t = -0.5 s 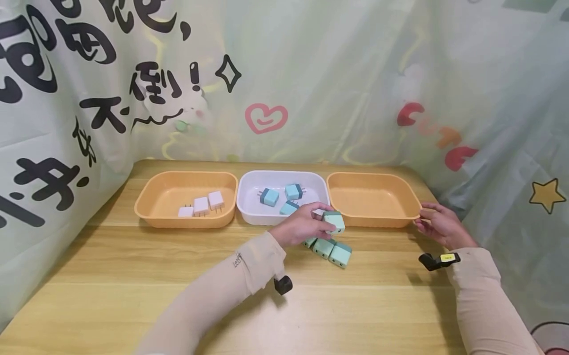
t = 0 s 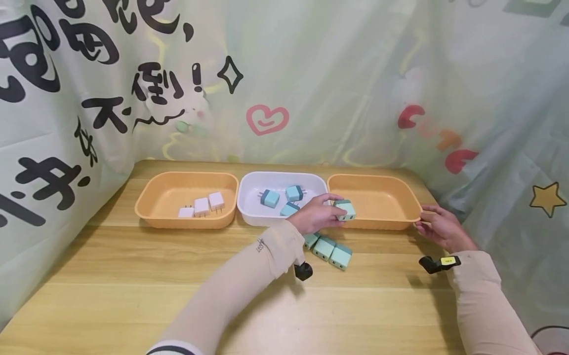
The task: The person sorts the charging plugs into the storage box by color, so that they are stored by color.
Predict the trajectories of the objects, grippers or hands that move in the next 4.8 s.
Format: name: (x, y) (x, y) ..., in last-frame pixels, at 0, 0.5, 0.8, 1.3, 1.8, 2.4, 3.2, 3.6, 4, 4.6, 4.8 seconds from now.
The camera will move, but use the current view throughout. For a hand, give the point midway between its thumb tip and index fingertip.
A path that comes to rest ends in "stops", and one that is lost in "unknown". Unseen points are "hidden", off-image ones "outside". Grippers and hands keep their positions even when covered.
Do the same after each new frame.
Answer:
mint green charging plug: (345, 210) (355, 202) (359, 202) (354, 205) (351, 207) stops
left hand: (352, 208) (362, 192) (363, 190) (356, 188) (356, 183) (356, 181) (349, 212) (332, 226) (323, 238) (318, 243) (317, 241)

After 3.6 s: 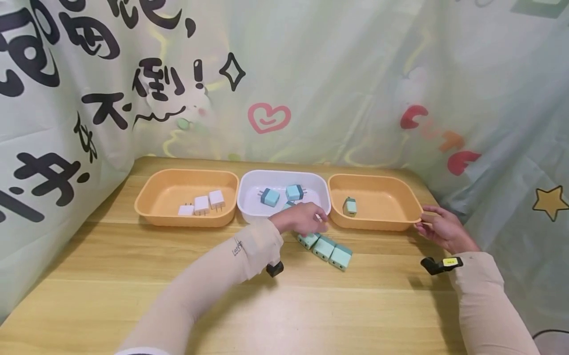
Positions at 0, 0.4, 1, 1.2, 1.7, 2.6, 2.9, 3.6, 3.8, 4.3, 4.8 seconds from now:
mint green charging plug: (309, 239) (309, 239) (311, 239) (311, 240) (313, 240) (318, 233) (321, 225) (336, 212) (338, 209) (353, 201) (362, 202)
left hand: (333, 227) (323, 239) (318, 243) (318, 241) (319, 243) (325, 230) (331, 220) (346, 202) (350, 203) (359, 198) (366, 198)

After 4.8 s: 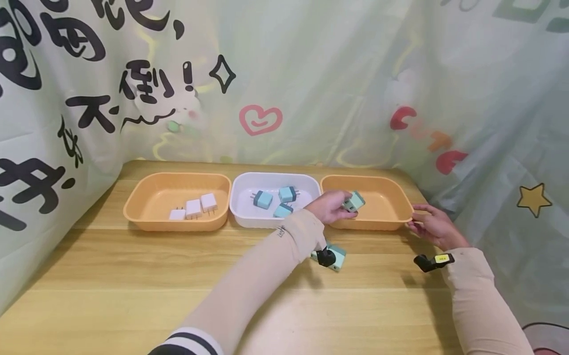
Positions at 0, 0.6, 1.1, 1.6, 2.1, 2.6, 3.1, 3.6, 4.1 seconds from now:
mint green charging plug: (354, 202) (354, 202) (361, 203) (365, 210) (364, 210) (365, 215) stops
left hand: (359, 199) (360, 200) (364, 197) (363, 205) (359, 205) (367, 198) (362, 192) (350, 200) (344, 220)

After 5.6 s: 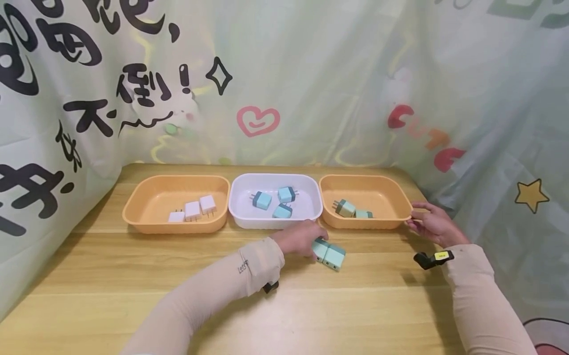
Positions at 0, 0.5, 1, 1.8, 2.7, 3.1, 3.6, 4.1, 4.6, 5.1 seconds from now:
mint green charging plug: (320, 248) (320, 248) (323, 245) (333, 230) (344, 200) (346, 195) (352, 193) (352, 195) (355, 193) (359, 194)
left hand: (327, 252) (327, 251) (332, 246) (340, 228) (349, 196) (351, 189) (359, 188) (362, 187) (359, 179) (365, 177)

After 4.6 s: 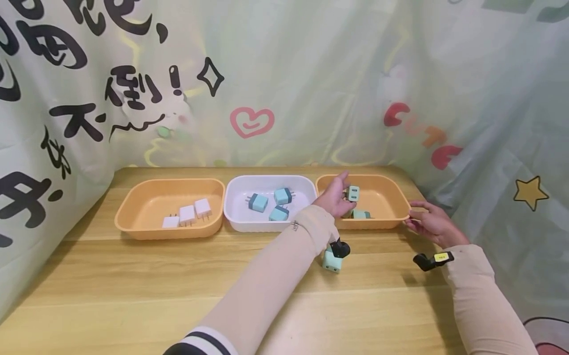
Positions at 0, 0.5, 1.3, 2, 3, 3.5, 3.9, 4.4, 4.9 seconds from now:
mint green charging plug: (352, 193) (356, 194) (380, 202) stops
mint green charging plug: (333, 260) (333, 260) (333, 260) (333, 260) (334, 260) (334, 261) (335, 257) (341, 244) (345, 232)
left hand: (356, 179) (362, 176) (363, 183) (357, 227) (339, 258) (338, 259) (343, 253) (348, 239) (352, 225)

